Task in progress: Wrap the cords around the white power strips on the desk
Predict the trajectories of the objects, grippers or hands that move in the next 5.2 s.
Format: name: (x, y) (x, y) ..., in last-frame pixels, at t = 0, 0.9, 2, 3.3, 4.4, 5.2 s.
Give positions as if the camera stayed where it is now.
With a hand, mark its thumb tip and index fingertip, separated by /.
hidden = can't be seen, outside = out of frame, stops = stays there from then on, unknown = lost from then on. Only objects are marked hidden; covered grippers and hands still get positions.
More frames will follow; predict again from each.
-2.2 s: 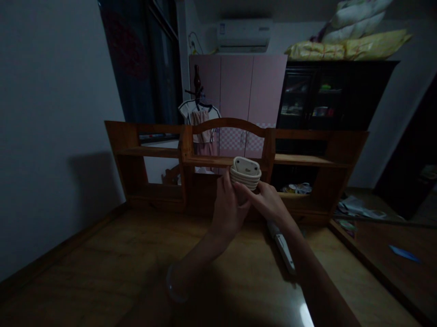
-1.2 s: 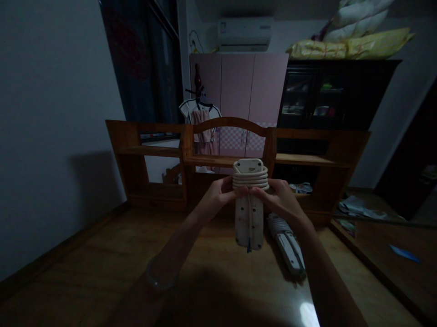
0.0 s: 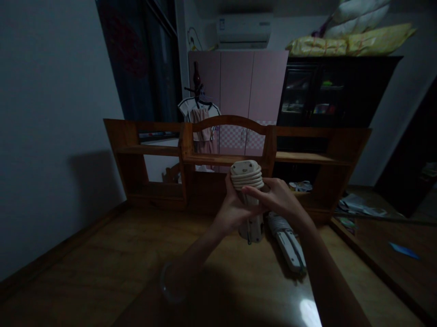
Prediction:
wide cream-white power strip with cord: (249, 199) (245, 196) (239, 186) (252, 192) (264, 200) (258, 212)
left hand: (267, 205)/(238, 167) (258, 199)/(224, 166) (252, 185)/(235, 160) (267, 201)/(242, 161) (275, 213)/(253, 168) (260, 192)/(255, 182)
right hand: (246, 189)/(255, 196) (249, 188)/(253, 194) (258, 179)/(260, 192) (260, 198)/(257, 182) (259, 190)/(265, 164) (252, 206)/(255, 173)

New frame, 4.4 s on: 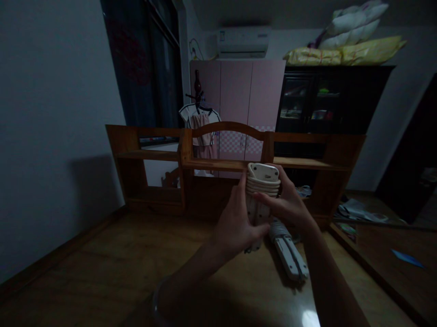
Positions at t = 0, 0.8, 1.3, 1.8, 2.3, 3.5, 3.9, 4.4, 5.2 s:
wide cream-white power strip with cord: (259, 205) (254, 217) (253, 216) (252, 214) (246, 204) (228, 185) (228, 188) (227, 195) (239, 197)
left hand: (271, 219)/(249, 173) (255, 198)/(251, 188) (257, 197)/(254, 182) (255, 199)/(252, 184) (262, 197)/(247, 180) (217, 170)/(219, 166) (216, 171)/(217, 168) (210, 168)/(212, 166) (220, 169)/(230, 164)
right hand: (254, 195)/(261, 170) (248, 211)/(251, 179) (248, 211)/(251, 177) (247, 211)/(251, 176) (243, 208)/(250, 170) (226, 203)/(261, 163) (224, 205)/(262, 165) (245, 179)/(255, 161) (239, 188)/(248, 171)

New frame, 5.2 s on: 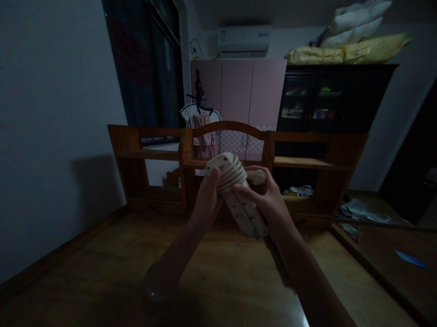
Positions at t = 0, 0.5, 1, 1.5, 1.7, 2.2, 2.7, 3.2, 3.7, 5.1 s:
wide cream-white power strip with cord: (239, 196) (243, 195) (244, 193) (247, 189) (248, 189) (246, 191) (242, 188) (246, 188) (244, 190) hidden
left hand: (219, 168)/(230, 163) (245, 187)/(231, 161) (249, 190)/(229, 157) (247, 189)/(237, 168) (244, 188)/(237, 170) (241, 186)/(238, 169) (225, 173)/(231, 168) (241, 184)/(236, 170) (241, 186)/(235, 171) (222, 226)/(223, 220)
right hand: (239, 187)/(248, 171) (248, 182)/(249, 169) (246, 183)/(252, 166) (248, 184)/(261, 163) (249, 182)/(262, 164) (249, 182)/(259, 164) (255, 175)/(258, 160) (249, 180)/(244, 177) (252, 177)/(244, 176) unknown

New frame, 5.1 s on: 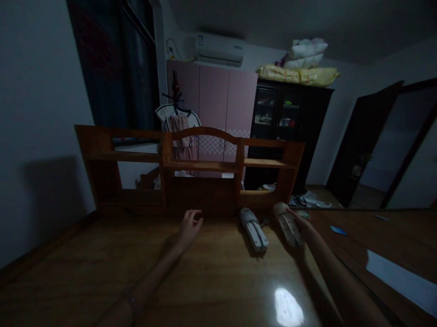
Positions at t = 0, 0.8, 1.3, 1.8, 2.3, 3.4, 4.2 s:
left hand: (202, 218)/(203, 213) (200, 227)/(200, 222) (200, 226)/(201, 226) (211, 233)/(202, 247) (215, 237)/(211, 251) (213, 238)/(212, 246) (208, 240)/(210, 243)

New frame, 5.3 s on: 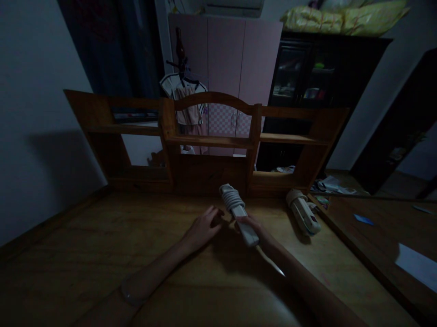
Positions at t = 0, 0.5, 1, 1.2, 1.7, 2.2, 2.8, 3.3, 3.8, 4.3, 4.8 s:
slim white power strip with cord: (239, 215) (230, 224) (240, 213) (238, 214) (223, 230) (247, 201) (230, 217) (224, 225) (235, 204) stops
left hand: (227, 222)/(225, 217) (222, 220)/(226, 210) (216, 211)/(221, 209) (214, 209)/(220, 205) (204, 202)/(209, 192) (224, 227)/(222, 213) (209, 210)/(211, 208) (204, 202)/(206, 194) (218, 227)/(223, 209) (235, 244)/(234, 230) (210, 210)/(212, 209)
right hand: (240, 217)/(235, 218) (233, 231)/(227, 228) (239, 217)/(235, 215) (236, 219)/(237, 213) (234, 243)/(225, 217) (245, 215)/(251, 197) (238, 232)/(235, 208) (237, 237)/(228, 215) (244, 221)/(245, 198) (244, 223)/(240, 201) (249, 222)/(243, 200)

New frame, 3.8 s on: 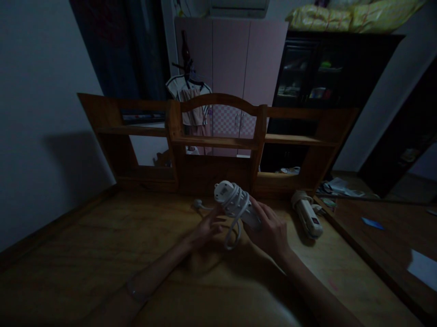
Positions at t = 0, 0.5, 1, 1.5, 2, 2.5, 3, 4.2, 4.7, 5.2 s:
slim white power strip with cord: (240, 205) (238, 208) (239, 207) (233, 217) (229, 221) (252, 201) (236, 209) (233, 212) (252, 203) (258, 206)
left hand: (223, 228)/(227, 210) (240, 245)/(238, 231) (215, 210)/(217, 210) (208, 217)/(213, 200) (210, 215)/(212, 210) (220, 209)/(219, 194) (235, 229)/(226, 219) (204, 206)/(205, 197) (209, 206)/(209, 205) (209, 201)/(210, 204)
right hand: (249, 222)/(250, 199) (248, 224)/(245, 202) (253, 223)/(248, 201) (251, 230)/(242, 208) (249, 234)/(242, 215) (258, 217)/(261, 197) (244, 226)/(245, 205) (246, 229)/(243, 206) (254, 211)/(255, 202) unknown

